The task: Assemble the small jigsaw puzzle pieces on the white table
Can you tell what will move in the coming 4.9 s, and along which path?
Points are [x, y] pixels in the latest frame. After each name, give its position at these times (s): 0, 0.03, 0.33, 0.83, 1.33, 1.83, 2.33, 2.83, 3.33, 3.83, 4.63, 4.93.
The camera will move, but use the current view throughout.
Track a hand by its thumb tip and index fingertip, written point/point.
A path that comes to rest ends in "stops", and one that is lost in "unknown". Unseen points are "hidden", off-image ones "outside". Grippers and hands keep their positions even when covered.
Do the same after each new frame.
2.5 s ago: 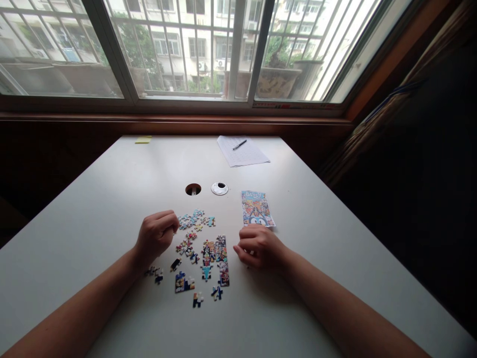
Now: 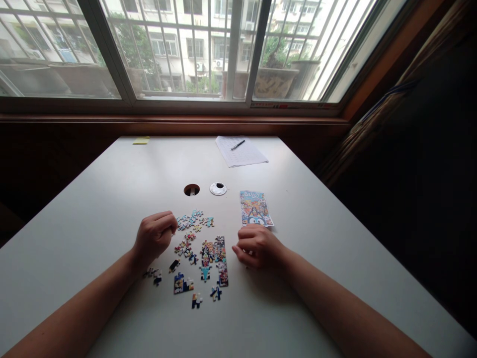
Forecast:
red and white puzzle piece: [190, 237] [190, 237] [190, 237] [190, 237] [190, 237] [190, 238] [184, 238] [177, 240] stops
left hand: [166, 227]/[171, 235] [166, 227]/[171, 236] [166, 227]/[172, 236] [163, 226]/[170, 233] [177, 222]/[184, 227] [188, 235]/[192, 236] [183, 238]/[184, 239] [177, 239]/[179, 241] [181, 234]/[190, 233] [183, 236]/[190, 238] [181, 247]/[182, 247] [180, 249]/[179, 247]

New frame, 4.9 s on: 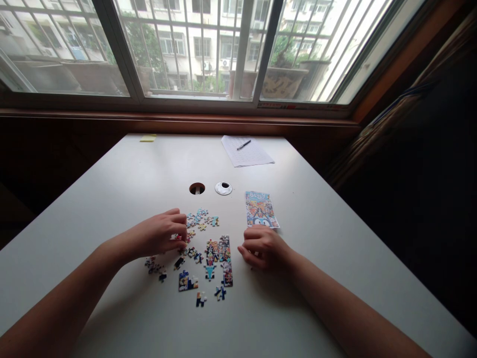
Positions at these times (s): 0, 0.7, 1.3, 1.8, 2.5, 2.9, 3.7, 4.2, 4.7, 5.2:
left hand: [185, 246]/[184, 245] [188, 242]/[192, 242] [190, 241]/[188, 241] [187, 229]/[193, 229] [193, 230]/[203, 228] [193, 231]/[200, 230] [196, 236]/[200, 236] [198, 236]/[203, 235] [199, 234]/[200, 232] [200, 235]/[200, 232]

